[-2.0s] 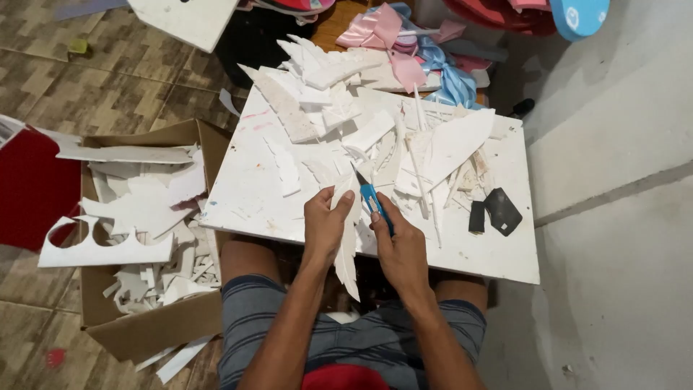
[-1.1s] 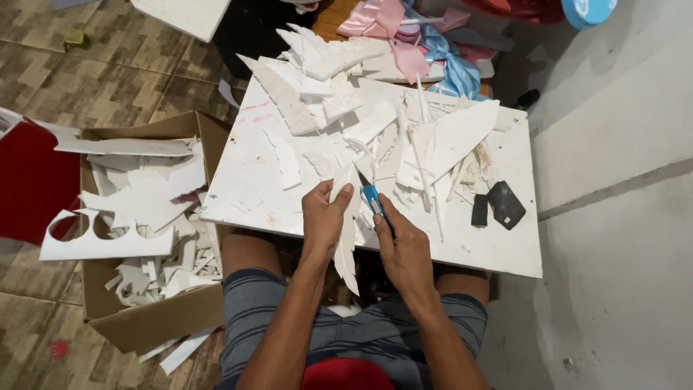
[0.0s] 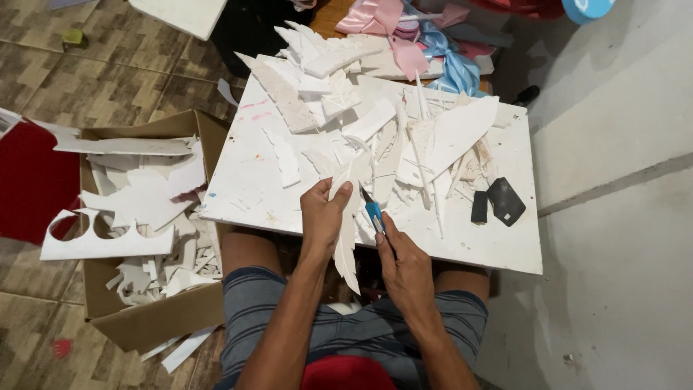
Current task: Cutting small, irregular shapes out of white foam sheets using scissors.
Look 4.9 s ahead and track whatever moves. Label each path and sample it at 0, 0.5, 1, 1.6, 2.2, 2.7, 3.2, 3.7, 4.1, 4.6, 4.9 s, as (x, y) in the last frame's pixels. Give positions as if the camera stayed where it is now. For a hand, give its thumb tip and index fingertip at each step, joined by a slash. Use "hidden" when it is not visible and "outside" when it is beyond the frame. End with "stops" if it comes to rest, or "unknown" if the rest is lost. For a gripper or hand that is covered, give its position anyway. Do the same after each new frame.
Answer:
blue utility knife: (375, 213) (383, 206) (359, 191) (353, 189) (356, 197) (361, 208) (398, 202) (422, 158) (404, 176) (415, 184) (383, 190)
white foam feather shape: (348, 220) (349, 215) (347, 217) (346, 216) (347, 216) (345, 216) (344, 214) (357, 203) (362, 202) (339, 181) (339, 180)
left hand: (340, 185)/(336, 182) (334, 184)/(332, 180) (337, 183)/(332, 179) (339, 183)/(334, 177) (343, 182)/(337, 176) (340, 181)/(324, 177) (334, 180)/(331, 176) (351, 184)/(344, 173) (358, 186)/(354, 172) (336, 180)/(337, 174) (331, 181)/(323, 175)
right hand: (379, 238)/(382, 216) (386, 236)/(388, 210) (364, 216)/(364, 191) (359, 215)/(359, 187) (360, 225)/(360, 197) (366, 240)/(366, 210) (400, 225)/(403, 207) (401, 169)/(414, 164) (375, 184)/(393, 183) (402, 187)/(404, 189) (386, 205)/(391, 190)

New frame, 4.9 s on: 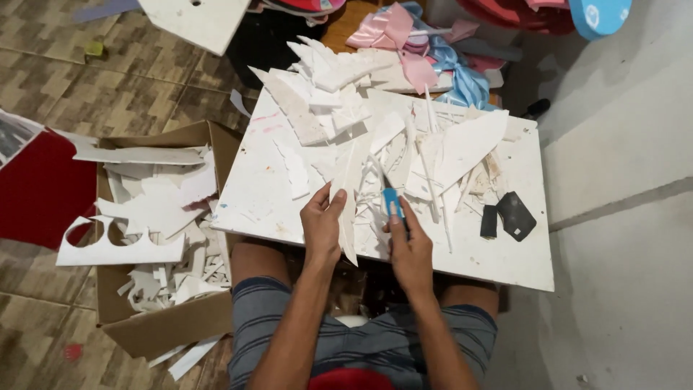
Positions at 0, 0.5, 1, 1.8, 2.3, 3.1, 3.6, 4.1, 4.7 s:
blue utility knife: (392, 203) (373, 203) (368, 202) (369, 211) (371, 222) (364, 210) (358, 206) (362, 206) (366, 218)
right hand: (395, 218)/(399, 203) (376, 222)/(380, 201) (371, 218)/(376, 195) (373, 228)/(377, 207) (376, 242)/(379, 218) (369, 236)/(368, 208) (364, 231)/(363, 205) (366, 231)/(365, 204) (373, 245)/(372, 217)

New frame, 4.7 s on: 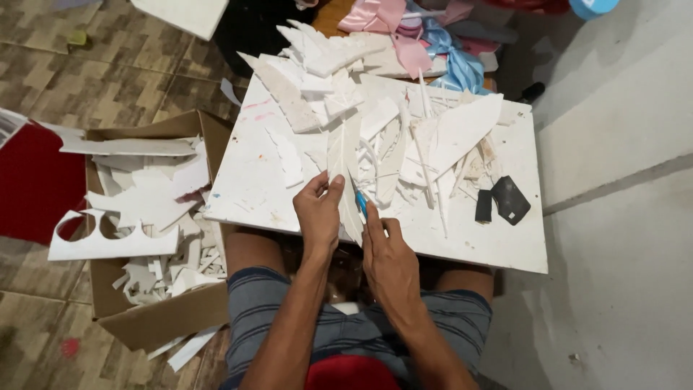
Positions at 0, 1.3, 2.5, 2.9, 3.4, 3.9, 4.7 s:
blue utility knife: (362, 205) (395, 209) (381, 199) (374, 201) (374, 198) (374, 206) (376, 217)
white foam feather shape: (343, 171) (356, 170) (359, 159) stops
left hand: (338, 179)/(329, 173) (358, 183)/(350, 176) (352, 180)/(346, 173) stops
right hand: (369, 231)/(368, 204) (361, 227)/(392, 208) (383, 217)/(389, 192) (377, 220)/(381, 194) (378, 218)/(382, 195) (378, 227)/(382, 202) (381, 240)/(383, 215)

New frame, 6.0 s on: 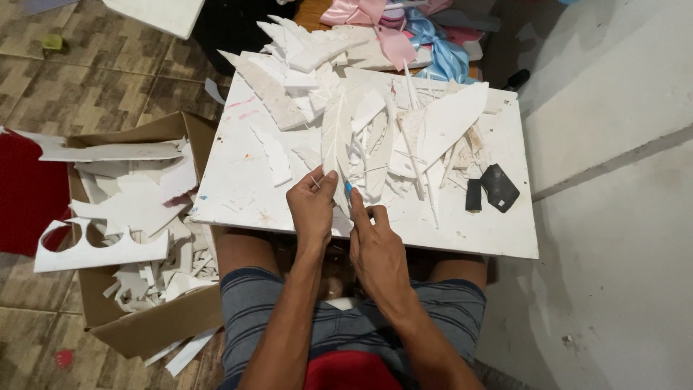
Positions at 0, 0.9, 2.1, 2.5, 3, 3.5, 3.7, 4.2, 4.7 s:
blue utility knife: (349, 192) (344, 191) (363, 192) (382, 189) (384, 171) (397, 167) (398, 167) (392, 171) (399, 179)
white foam feather shape: (336, 147) (332, 145) (340, 146) (339, 146) (359, 155) (370, 157) (370, 152) (367, 162) (363, 145)
left hand: (336, 174)/(329, 168) (331, 176)/(322, 169) (332, 173)/(327, 165) (330, 173)/(325, 166) (345, 179)/(346, 168) (359, 185)/(355, 163) (367, 178)/(356, 168) (339, 165)/(356, 173) (354, 180)/(348, 173)
right hand: (359, 226)/(352, 191) (355, 226)/(347, 191) (369, 213)/(369, 188) (381, 210)/(388, 186) (366, 184)/(384, 174) (377, 182)/(395, 170) (378, 181)/(396, 170) (373, 185)/(389, 177) (386, 191)/(399, 183)

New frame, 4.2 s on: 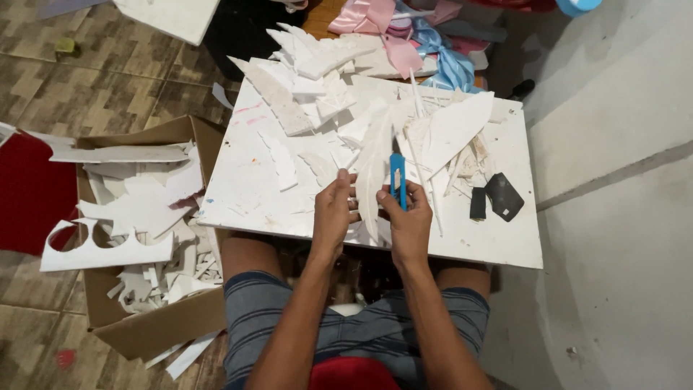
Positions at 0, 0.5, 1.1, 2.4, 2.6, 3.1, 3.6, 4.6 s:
blue utility knife: (397, 178) (404, 186) (371, 212) (373, 229) (378, 234) (362, 218) (359, 216) (394, 204)
white foam feather shape: (372, 168) (368, 151) (359, 148) (358, 154) (348, 150) (343, 148) (346, 150) (349, 147)
left hand: (345, 171)/(361, 179) (359, 186)/(353, 179) (349, 182)/(342, 177) (351, 184)/(343, 179) (341, 182)/(337, 178) stops
right hand: (378, 191)/(394, 183) (391, 197)/(404, 190) (375, 235)/(378, 209) (377, 249)/(379, 225) (383, 257)/(387, 228) (370, 250)/(367, 218) (368, 251)/(362, 218) (380, 220)/(396, 206)

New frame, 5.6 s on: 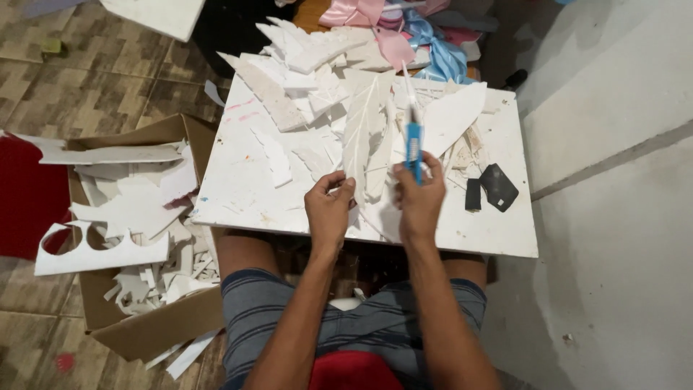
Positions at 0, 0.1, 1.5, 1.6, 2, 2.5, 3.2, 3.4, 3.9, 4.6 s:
blue utility knife: (414, 148) (430, 149) (352, 194) (348, 191) (345, 191) (348, 198) (371, 184) (375, 191) (375, 195) (385, 186)
white foam feather shape: (358, 139) (357, 140) (335, 201) (335, 202) (334, 202) (334, 201) (336, 199) (340, 200) (351, 200) (358, 199)
left hand: (352, 181)/(345, 174) (346, 179)/(341, 174) (320, 166)/(313, 158) (321, 170)/(314, 162) (323, 170)/(315, 159) (323, 167)/(314, 158) (322, 170)/(318, 163) (321, 171)/(322, 164) (342, 175)/(334, 166) (307, 168)/(313, 165)
right hand: (395, 167)/(416, 156) (410, 161)/(428, 154) (356, 219)/(357, 191) (352, 218)/(351, 189) (352, 217)/(348, 187) (356, 225)/(352, 196) (365, 199)/(373, 180) (354, 204)/(375, 184) (354, 210)/(375, 191) (368, 202)/(383, 185)

